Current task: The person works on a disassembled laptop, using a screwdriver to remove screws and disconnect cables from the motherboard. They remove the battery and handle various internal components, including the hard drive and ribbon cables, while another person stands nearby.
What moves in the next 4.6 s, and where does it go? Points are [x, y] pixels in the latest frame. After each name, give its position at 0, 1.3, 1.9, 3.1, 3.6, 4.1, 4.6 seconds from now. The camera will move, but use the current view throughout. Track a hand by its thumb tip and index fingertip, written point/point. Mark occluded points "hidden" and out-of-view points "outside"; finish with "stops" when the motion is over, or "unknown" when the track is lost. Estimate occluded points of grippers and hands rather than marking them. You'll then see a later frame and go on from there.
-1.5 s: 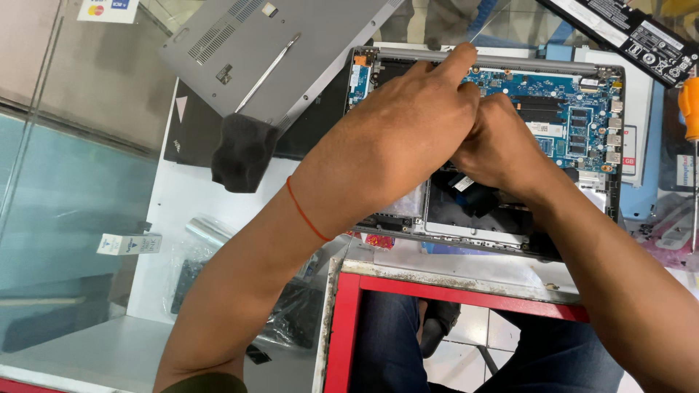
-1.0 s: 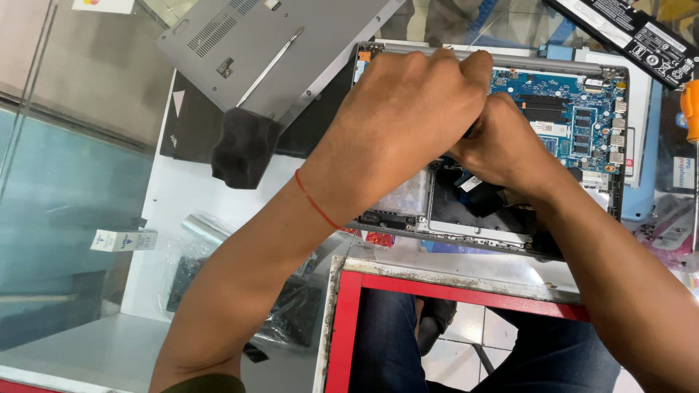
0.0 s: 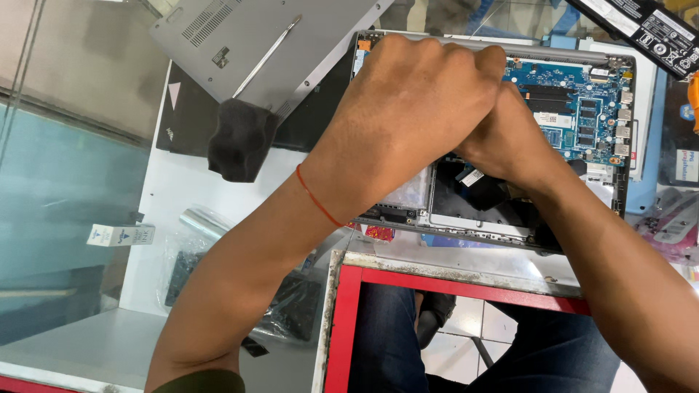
neon green screwdriver: hidden hidden hidden [405, 95] [401, 137] [407, 142] [411, 160]
light blue plastic pry tool: hidden hidden hidden [435, 139] [435, 139] [435, 139] [446, 154]
left hand: [445, 92]/[469, 75] [445, 95]/[451, 97] [424, 115]/[450, 100] [379, 96]/[354, 99] [422, 166]/[425, 113] [413, 146]/[425, 126] [431, 172]/[438, 144]
right hand: [424, 138]/[433, 117] [437, 147]/[449, 125] [437, 148]/[445, 122] [462, 104]/[469, 99] [670, 194]/[674, 182] [675, 234]/[668, 218] [496, 203]/[517, 151]

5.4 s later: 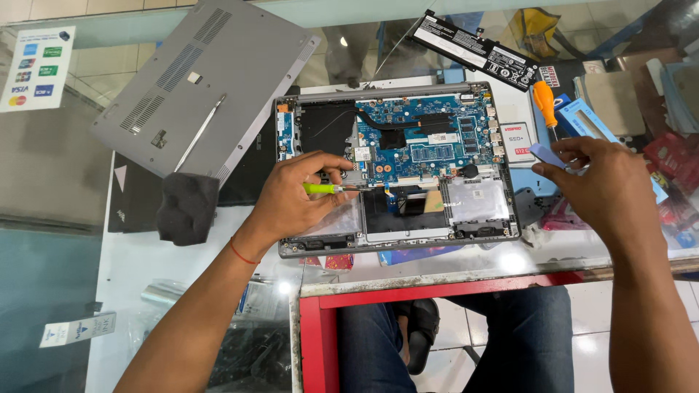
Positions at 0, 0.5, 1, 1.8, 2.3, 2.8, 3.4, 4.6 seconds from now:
neon green screwdriver: [330, 189] [312, 175] [316, 151] [348, 107] [350, 108] hidden hidden hidden
light blue plastic pry tool: [547, 156] [532, 162] [537, 169] stops
left hand: [356, 197]/[352, 170] [338, 180]/[314, 149] [324, 159]/[318, 152] [358, 97]/[352, 88] [350, 115]/[355, 107] [364, 112]/[336, 117] [335, 113]/[356, 109] [354, 135]/[347, 115]
right hand: [536, 169]/[555, 150] [534, 169]/[548, 164] [349, 141]/[342, 124] [348, 155]/[354, 145] [351, 155]/[357, 144] [345, 155]/[355, 142] [358, 141]/[384, 143] [350, 162]/[349, 145]

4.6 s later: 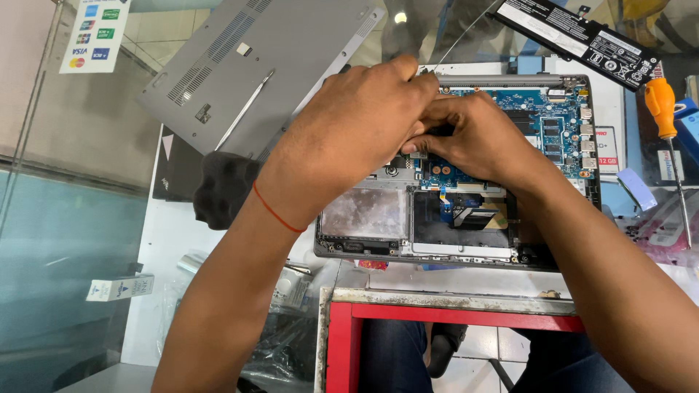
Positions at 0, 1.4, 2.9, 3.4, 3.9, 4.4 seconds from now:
neon green screwdriver: hidden [406, 134] [389, 118] [394, 122] [391, 118] [387, 117]
left hand: [415, 127]/[410, 103] [415, 161]/[389, 150] [406, 158]/[390, 148] [403, 149]/[392, 154] [405, 147]/[401, 154] [406, 147]/[401, 153]
right hand: [403, 156]/[405, 137] [429, 152]/[430, 135] [413, 143]/[435, 164] [417, 143]/[432, 158] stops

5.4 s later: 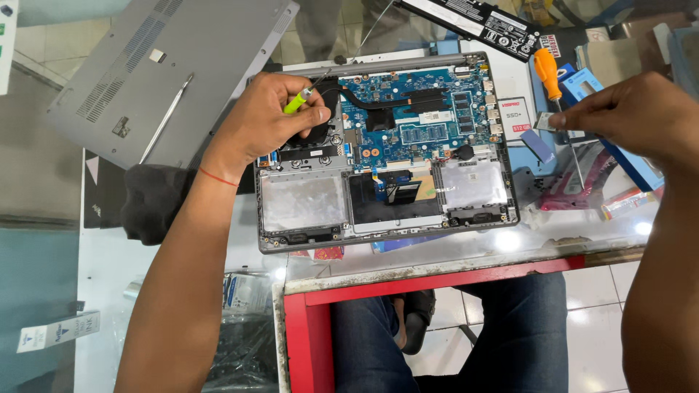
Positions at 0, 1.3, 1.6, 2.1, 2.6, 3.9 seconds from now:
neon green screwdriver: [299, 99] [298, 99] [298, 100] [290, 87] [311, 107] [301, 96]
small Wi-Fi card: [545, 121] [527, 123] stops
left hand: [330, 111]/[314, 125] [327, 111]/[317, 123] [327, 111]/[317, 123] [319, 101]/[311, 111] [331, 129]/[328, 136] [325, 120]/[320, 128]
right hand: [548, 116]/[564, 121] [530, 136]/[541, 138] [531, 137]/[541, 140] [528, 126]/[541, 126] [351, 145]/[345, 144] [377, 141]/[351, 149]

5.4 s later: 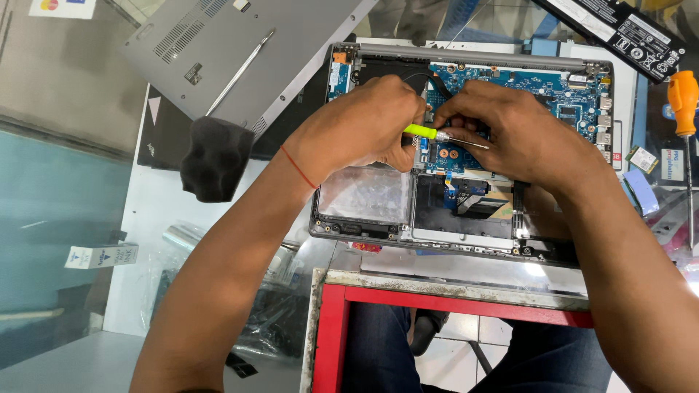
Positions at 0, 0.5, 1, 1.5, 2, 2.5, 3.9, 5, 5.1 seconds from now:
neon green screwdriver: [428, 132] [432, 135] [428, 129] [407, 105] [394, 48] [318, 60] [379, 100] [315, 47] [327, 51]
thin black antenna cable: [415, 74] [418, 76] [418, 78] [412, 79] [393, 89] [394, 86] [405, 73] [389, 85] [388, 85]
left hand: [398, 153]/[387, 135] [398, 155]/[388, 135] [394, 153]/[384, 132] [397, 134]/[394, 135] [369, 58]/[371, 43] [308, 55]/[317, 52] [383, 117]/[376, 120] [321, 63]/[325, 80] [332, 65]/[338, 83]
right hand: [449, 131]/[437, 125] [450, 131]/[438, 124] [454, 134]/[440, 121] [445, 135]/[435, 123] [422, 164]/[429, 137] [422, 147]/[414, 131] [428, 125]/[429, 128] [418, 106]/[418, 105] [414, 112]/[410, 105]

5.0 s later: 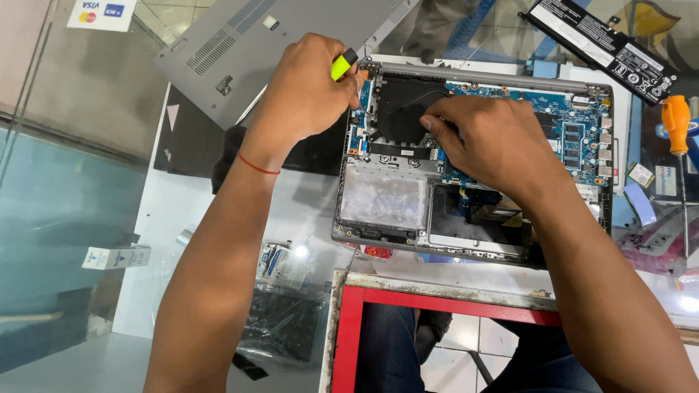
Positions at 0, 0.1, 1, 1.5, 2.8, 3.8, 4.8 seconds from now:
neon green screwdriver: [343, 66] [354, 69] [373, 62] [374, 65] [361, 37] outside hidden
thin black antenna cable: [413, 102] [412, 102] hidden hidden hidden [423, 40] [401, 123]
left hand: [347, 79]/[351, 95] [358, 82]/[363, 98] [352, 83]/[357, 57] [365, 92]/[355, 73] [364, 57]/[358, 32] outside [374, 18]/[386, 3]
right hand: [434, 121]/[433, 120] [430, 126]/[426, 120] [380, 122]/[372, 112] [381, 101]/[377, 98] [370, 66]/[373, 65] [443, 26]/[467, 11] [387, 74]/[381, 76]

